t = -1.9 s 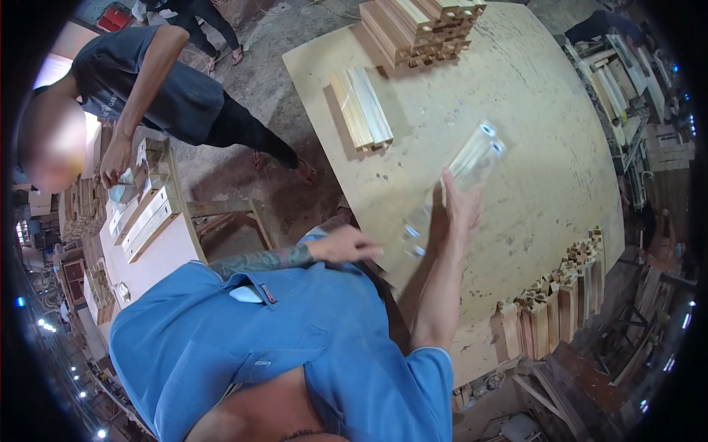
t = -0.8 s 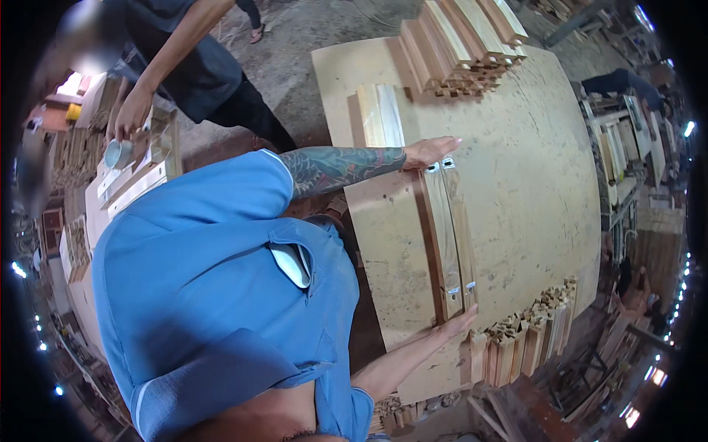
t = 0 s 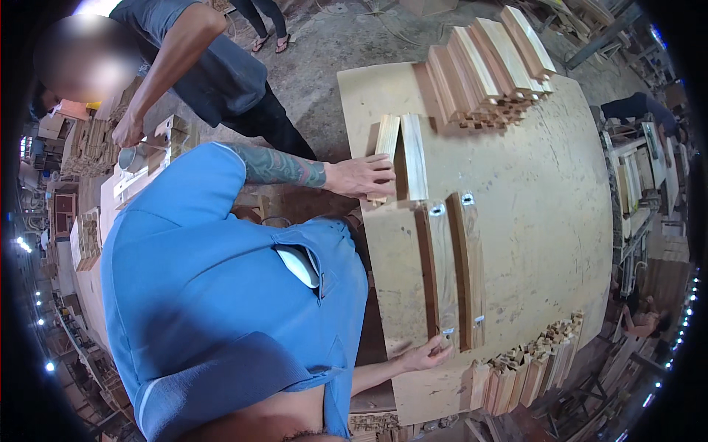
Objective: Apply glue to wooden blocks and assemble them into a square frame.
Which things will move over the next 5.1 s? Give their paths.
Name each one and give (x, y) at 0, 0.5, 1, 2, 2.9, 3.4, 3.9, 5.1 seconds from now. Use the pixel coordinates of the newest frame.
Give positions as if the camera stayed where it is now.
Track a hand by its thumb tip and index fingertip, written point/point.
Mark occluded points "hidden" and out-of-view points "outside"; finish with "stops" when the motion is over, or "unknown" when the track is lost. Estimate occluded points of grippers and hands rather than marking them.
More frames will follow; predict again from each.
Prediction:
short tenoned wooden block: (384, 155) (413, 231) (441, 228) (472, 246) (498, 242) (505, 225) (500, 221) (496, 195)
left hand: (363, 203)/(394, 190) (435, 214)/(449, 223) (450, 192)/(463, 166) (449, 220)/(480, 214) (427, 185)/(432, 174) (484, 218)/(514, 206) (478, 210)/(505, 203) (437, 380)/(439, 366)
right hand: (439, 340)/(450, 347) (376, 235)/(397, 224) (413, 230)/(437, 229) (469, 263)/(461, 256) (477, 227)/(497, 232) (489, 227)/(498, 222) (469, 217)/(482, 210) (420, 375)/(421, 379)

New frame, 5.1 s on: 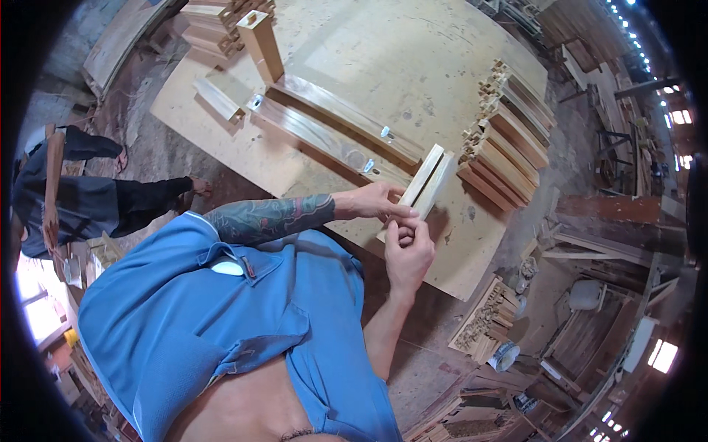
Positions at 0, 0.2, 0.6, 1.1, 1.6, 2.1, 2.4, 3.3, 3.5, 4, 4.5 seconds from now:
long mortised wooden rail: (323, 138) (323, 138) (323, 138) (323, 138) (323, 138) (323, 138) (335, 152) (360, 20) (336, 22) (336, 30) (345, 49)
pair of thin wooden slats: (423, 190) (406, 192) (389, 188) (430, 130) (413, 110) (408, 114) (402, 118) stops
left hand: (415, 215)/(413, 207) (398, 211)/(406, 200) (380, 184)/(397, 169) (378, 132)/(387, 96) (389, 143)/(402, 107) (389, 150)/(395, 121) (321, 152)/(328, 138) outside outside outside outside
right hand: (392, 226)/(400, 230) (416, 238)/(418, 236) (441, 208)/(399, 199) (421, 161)/(422, 151) (402, 135)/(408, 126) (398, 144)/(404, 133) (392, 158)/(396, 153) (416, 74)/(421, 25) (383, 61)/(383, 18) (369, 68)/(365, 24) (389, 27)/outside

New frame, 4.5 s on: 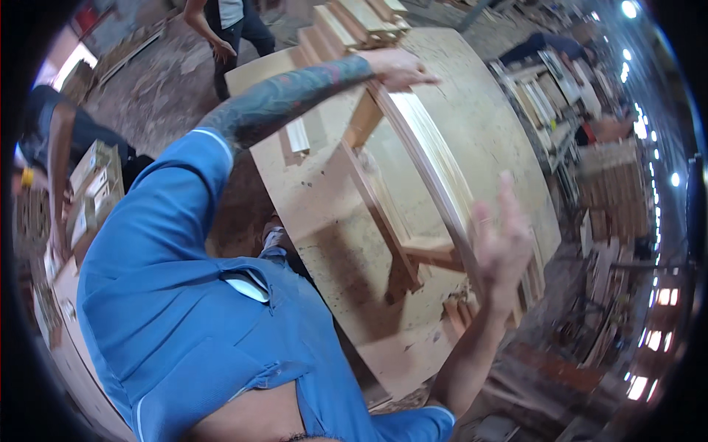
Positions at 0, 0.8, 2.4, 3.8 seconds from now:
long mortised wooden rail: (378, 215) (378, 215) (404, 201) hidden
long mortised wooden rail: (431, 171) (426, 147) (333, 223) hidden
short tenoned wooden block: (363, 119) (363, 119) (362, 136) hidden
pair of thin wooden slats: (431, 253) (431, 253) (381, 262) hidden
left hand: (428, 90)/(424, 78) (463, 262)/(493, 233) (323, 191)/(331, 164) (235, 256)/(233, 245)
right hand: (483, 203)/(508, 178) (431, 264)/(447, 258) (339, 326)/(363, 331) (372, 199)/(377, 193)

